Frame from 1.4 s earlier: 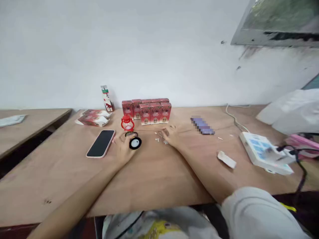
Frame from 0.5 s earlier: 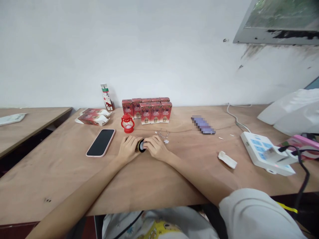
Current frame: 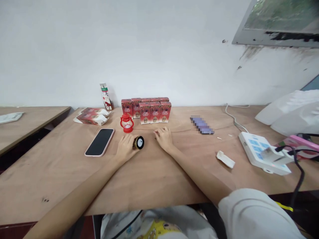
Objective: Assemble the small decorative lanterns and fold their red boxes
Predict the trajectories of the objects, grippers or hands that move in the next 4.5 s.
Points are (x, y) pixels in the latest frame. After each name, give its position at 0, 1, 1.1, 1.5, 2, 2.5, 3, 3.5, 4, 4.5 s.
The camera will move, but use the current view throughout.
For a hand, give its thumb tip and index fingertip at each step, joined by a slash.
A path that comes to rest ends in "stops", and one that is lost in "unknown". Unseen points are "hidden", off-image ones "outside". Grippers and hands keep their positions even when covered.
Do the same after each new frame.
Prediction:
black and gold lantern: (137, 142) (138, 145) (138, 145) (137, 146) (139, 146) (138, 144) (139, 145) (140, 149) stops
left hand: (138, 145)/(138, 139) (141, 147)/(142, 140) (141, 148)/(142, 141) (141, 149)/(142, 142) (142, 149)/(143, 142) (141, 148)/(141, 139) (142, 149)/(142, 140) (145, 152)/(146, 144) stops
right hand: (155, 132)/(154, 135) (144, 145)/(143, 146) (144, 145)/(143, 146) (143, 146)/(142, 146) (144, 145)/(143, 147) (161, 131)/(160, 135) (161, 135)/(162, 137) (144, 150)/(146, 151) stops

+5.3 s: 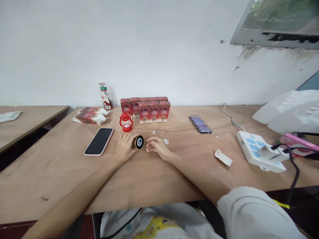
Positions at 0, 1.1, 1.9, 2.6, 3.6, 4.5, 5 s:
black and gold lantern: (136, 141) (135, 142) (134, 139) (143, 138) (137, 123) (136, 120) (136, 120)
red lantern box: (144, 112) (144, 112) (144, 112) (144, 112) (144, 112) (144, 108) (143, 131)
left hand: (137, 143)/(139, 136) (136, 142)/(142, 138) (138, 141)/(144, 140) (148, 157)/(152, 156) (143, 139)/(142, 134) (141, 137)/(139, 132) (142, 144)/(139, 133)
right hand: (146, 142)/(147, 142) (163, 131)/(161, 130) (159, 132)/(157, 130) (157, 139)/(152, 127) (148, 128)/(145, 115) (143, 105)/(146, 96) (152, 127)/(155, 124)

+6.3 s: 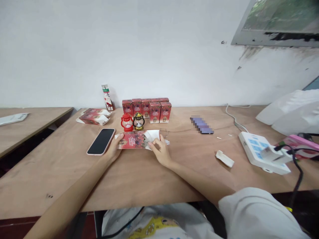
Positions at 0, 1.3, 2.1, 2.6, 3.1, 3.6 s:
black and gold lantern: hidden (140, 118) hidden hidden (143, 134) (143, 134)
red lantern box: (133, 140) (100, 116) (110, 128) (111, 129) (108, 127) (108, 126)
left hand: (126, 133)/(128, 134) (110, 129)/(100, 123) (114, 130)/(117, 126) (117, 132)/(118, 127) (112, 128)/(115, 125) (112, 130)/(113, 127)
right hand: (150, 143)/(152, 148) (154, 106)/(153, 109) (126, 135)/(127, 130) (122, 140)/(128, 133) (119, 150)/(121, 141) (126, 144)/(123, 137)

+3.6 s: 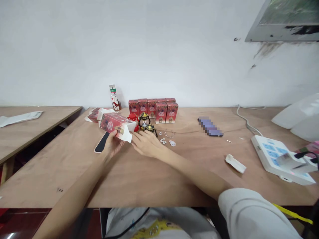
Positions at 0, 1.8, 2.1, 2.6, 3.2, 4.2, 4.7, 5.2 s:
black and gold lantern: (152, 131) (152, 131) (152, 131) (152, 131) (146, 135) (149, 139) (148, 139) (138, 132)
red lantern box: (115, 125) (91, 125) (92, 124) (93, 124) stops
left hand: (119, 129)/(119, 126) (93, 124)/(93, 123) unknown
right hand: (132, 143)/(129, 137) (146, 128)/(147, 125) (147, 127)/(149, 125) (153, 127)/(148, 115) (149, 141)/(140, 130) (163, 134)/(164, 135) (162, 133)/(163, 135) (176, 128)/(176, 129)

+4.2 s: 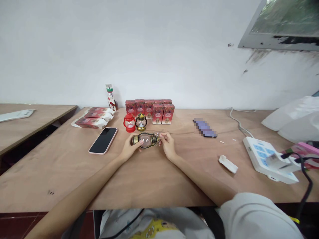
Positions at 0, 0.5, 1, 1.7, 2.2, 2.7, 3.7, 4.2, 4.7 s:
black and gold lantern: (145, 140) (144, 140) (135, 132) (141, 146) (142, 144) (140, 143) (142, 147) (138, 141) (139, 142)
left hand: (145, 141)/(140, 138) (145, 139)/(141, 138) (135, 133)/(129, 130) (139, 147)/(145, 140) (140, 146)/(144, 139) (140, 146)/(142, 139) (142, 148)/(144, 142) (139, 144)/(140, 137) (139, 145)/(140, 138)
right hand: (160, 134)/(160, 136) (159, 133)/(160, 135) (172, 129)/(172, 130) (146, 150)/(146, 150) (151, 145)/(150, 146) (158, 133)/(158, 136) (144, 146)/(147, 148) (161, 137)/(161, 140) (168, 138)/(165, 137)

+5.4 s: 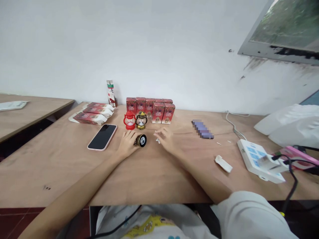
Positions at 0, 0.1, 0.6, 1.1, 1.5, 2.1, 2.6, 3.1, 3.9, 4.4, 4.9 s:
left hand: (139, 143)/(141, 136) (141, 144)/(142, 137) (143, 147)/(146, 140) (144, 147)/(146, 141) (144, 147)/(146, 141) (145, 146)/(146, 140) (145, 146)/(146, 140) (146, 146)/(146, 139) (142, 144)/(143, 136) stops
right hand: (154, 135)/(154, 136) (148, 141)/(148, 143) (144, 146)/(146, 149) (145, 146)/(146, 149) (145, 146)/(146, 149) (147, 146)/(146, 148) (147, 146)/(146, 148) (148, 146)/(146, 147) (156, 139)/(154, 141) (153, 169)/(149, 159) (149, 158)/(148, 156)

